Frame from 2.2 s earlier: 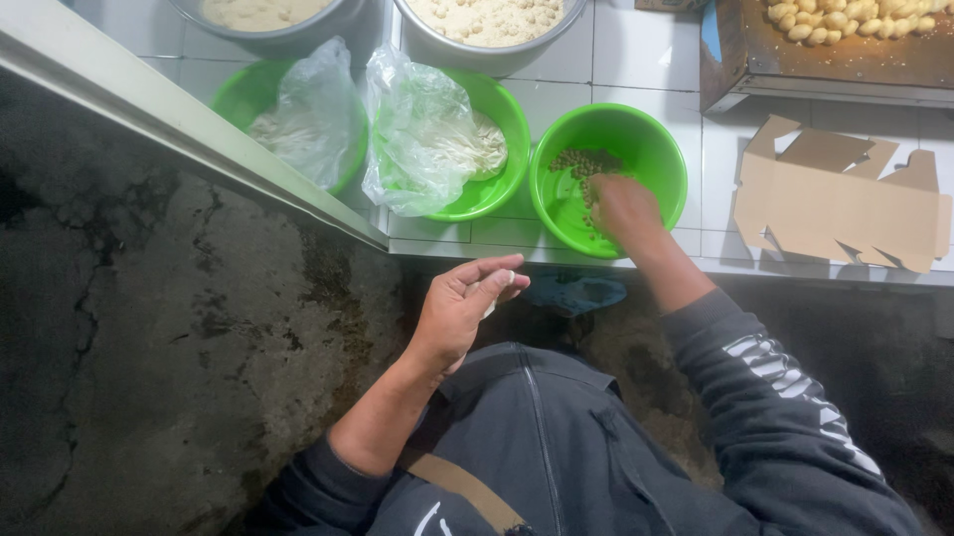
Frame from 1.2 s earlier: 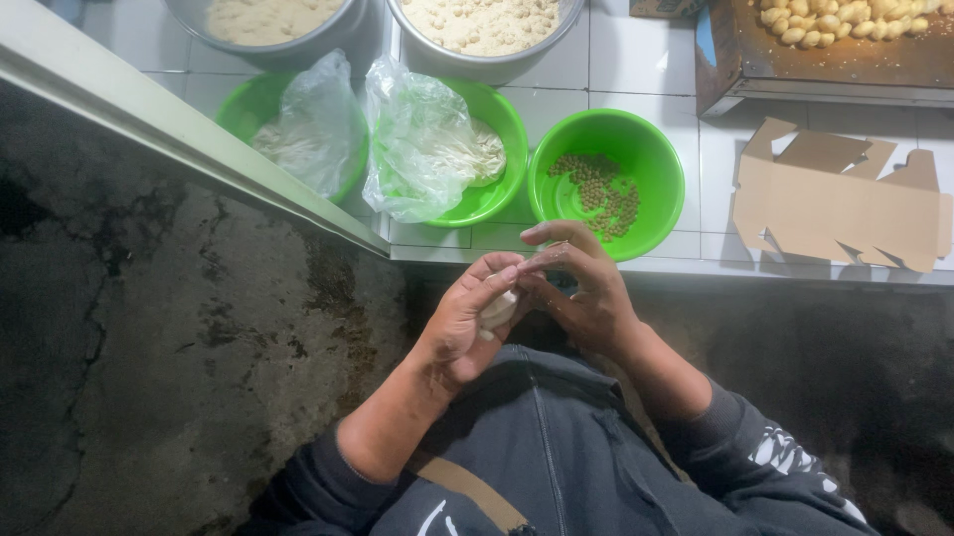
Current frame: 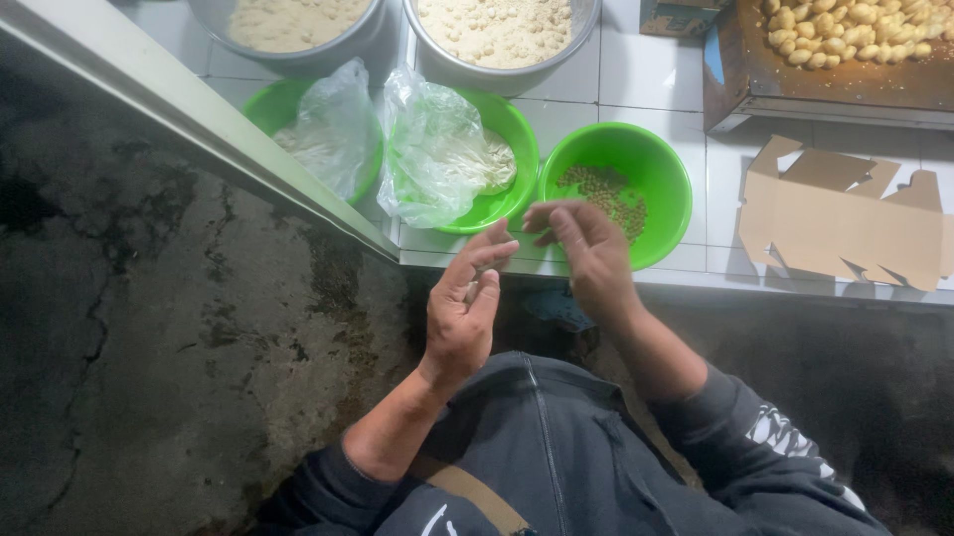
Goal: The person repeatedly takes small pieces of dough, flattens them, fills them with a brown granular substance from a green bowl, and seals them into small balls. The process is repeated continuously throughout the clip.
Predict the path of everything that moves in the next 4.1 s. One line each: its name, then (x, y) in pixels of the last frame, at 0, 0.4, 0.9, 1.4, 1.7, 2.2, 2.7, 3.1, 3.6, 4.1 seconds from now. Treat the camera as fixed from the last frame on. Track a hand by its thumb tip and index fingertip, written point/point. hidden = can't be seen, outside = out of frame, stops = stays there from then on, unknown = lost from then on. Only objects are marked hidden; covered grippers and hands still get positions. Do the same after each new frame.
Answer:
lump of white dough: (474, 289) (482, 318) (483, 296) (494, 307) (489, 304) (481, 299) (488, 305) (495, 312) (506, 317) (505, 322)
left hand: (494, 276)/(513, 245) (489, 248)/(500, 234) (504, 268)/(508, 258) (507, 276)/(520, 261) (501, 275)/(515, 261) (513, 295)/(521, 277) (505, 273)/(514, 253) (506, 274)/(511, 262) (514, 278)/(536, 263) (518, 290)/(541, 268)
right hand: (548, 219)/(531, 205) (513, 270)/(508, 252) (517, 281)/(517, 262) (542, 273)/(534, 251) (571, 227)/(564, 215) (578, 226)/(585, 213) (516, 281)/(512, 263) (522, 286)/(526, 263) (528, 289)/(531, 272) (533, 287)/(533, 266)

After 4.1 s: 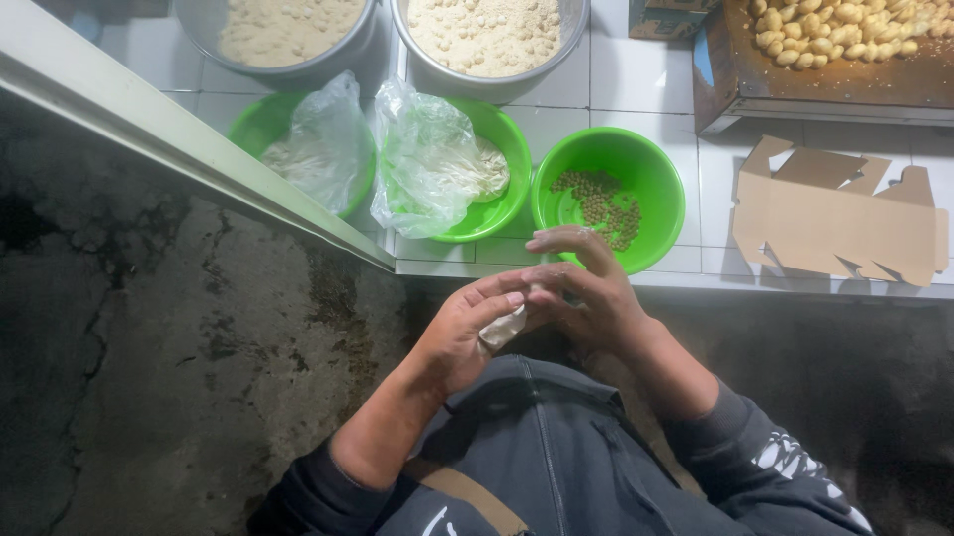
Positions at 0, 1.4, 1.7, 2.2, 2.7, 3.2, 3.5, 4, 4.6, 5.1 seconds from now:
lump of white dough: (502, 328) (485, 289) (491, 303) (490, 305) (478, 300) (478, 300) (482, 304) (482, 302) (491, 316) (497, 324)
left hand: (515, 295)/(538, 274) (505, 270)/(513, 262) (503, 271)/(510, 270) (499, 273)/(521, 254) (515, 288)/(530, 276) (507, 284)/(519, 268) (497, 278)/(512, 265) (503, 281)/(512, 265) (501, 275)/(512, 269) (510, 283)/(526, 266)
right hand: (529, 293)/(529, 272) (520, 284)/(519, 265) (543, 274)/(534, 256) (527, 286)/(525, 268) (591, 224)/(590, 214) (593, 240)/(589, 224) (599, 236)/(591, 218) (523, 285)/(519, 269) (517, 289)/(519, 264) (523, 297)/(529, 269)

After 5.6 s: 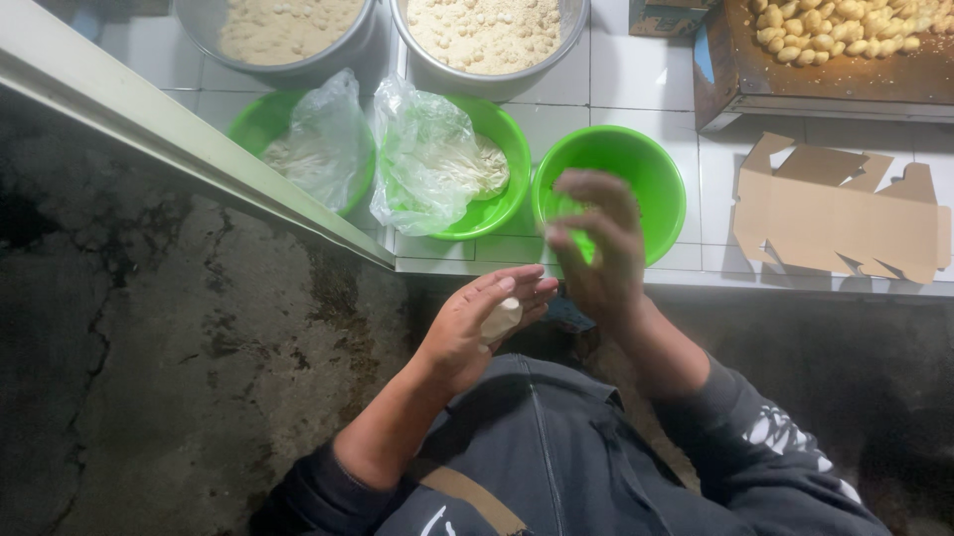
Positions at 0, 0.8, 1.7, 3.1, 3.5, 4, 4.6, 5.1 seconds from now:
lump of white dough: (501, 319) (489, 285) (486, 305) (489, 300) (486, 305) (487, 310) (499, 323) (497, 323)
left hand: (507, 284)/(537, 269) (479, 250)/(498, 244) (497, 268)/(507, 262) (502, 273)/(516, 254) (499, 275)/(512, 265) (501, 283)/(513, 267) (509, 283)/(530, 269) (508, 284)/(526, 263)
right hand: (541, 237)/(548, 227) (511, 275)/(504, 256) (543, 276)/(538, 261) (586, 222)/(588, 209) (574, 220)/(577, 208) (517, 284)/(517, 266) (522, 295)/(526, 272) (522, 301)/(514, 277)

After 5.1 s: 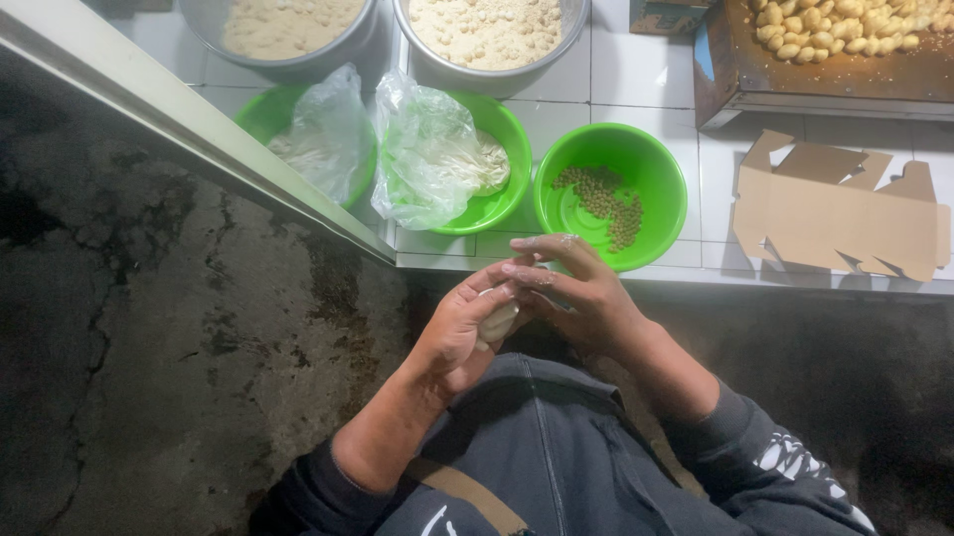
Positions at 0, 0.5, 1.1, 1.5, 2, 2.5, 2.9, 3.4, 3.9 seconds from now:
lump of white dough: (498, 320) (495, 312) (495, 276) (481, 293) (489, 315) (476, 300) (472, 297) (482, 301) (494, 321)
left hand: (510, 282)/(528, 261) (499, 275)/(526, 259) (476, 252)/(504, 245) (502, 272)/(511, 260) (505, 276)/(519, 265) (510, 285)/(526, 271) (508, 289)/(517, 271) (506, 276)/(516, 257) (505, 283)/(519, 277)
right hand: (524, 298)/(516, 274) (561, 163)/(554, 142) (516, 267)/(507, 250) (516, 286)/(514, 266) (546, 274)/(531, 255) (607, 192)/(608, 183) (591, 201)/(595, 191) (518, 283)/(519, 269) (519, 296)/(519, 278)

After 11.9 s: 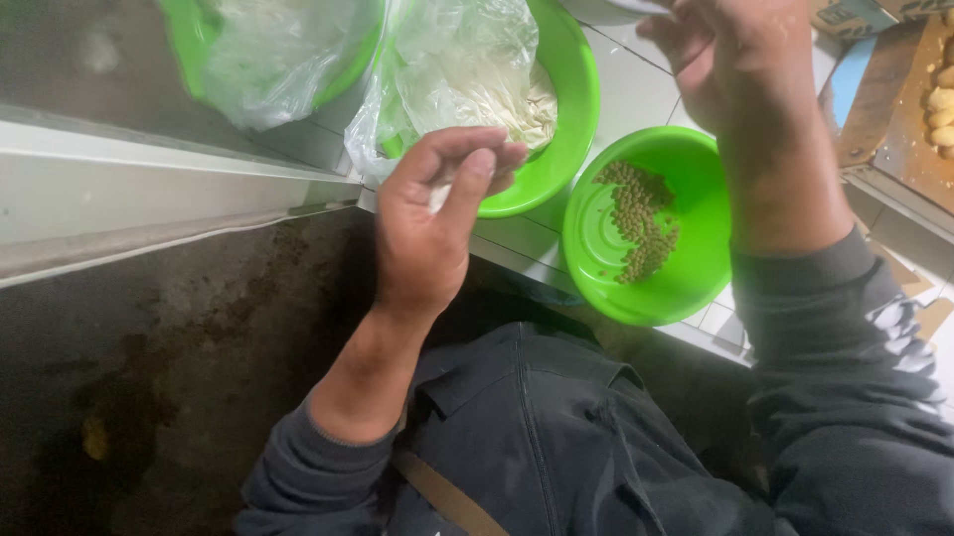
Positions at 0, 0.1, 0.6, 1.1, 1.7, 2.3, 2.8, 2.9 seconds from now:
lump of white dough: (443, 195) (517, 230) (553, 341) (519, 372) (512, 375) (497, 370) (496, 373) (496, 380)
small filled dough piece: hidden hidden hidden hidden (567, 334) (550, 325) (546, 329) (547, 340)
left hand: (486, 153)/(503, 137) (548, 182)/(571, 156) (582, 297)/(608, 275) (546, 330)/(565, 302) (547, 338)/(565, 322) (531, 328)/(553, 305) (530, 335)/(549, 313) (531, 346)/(548, 324)

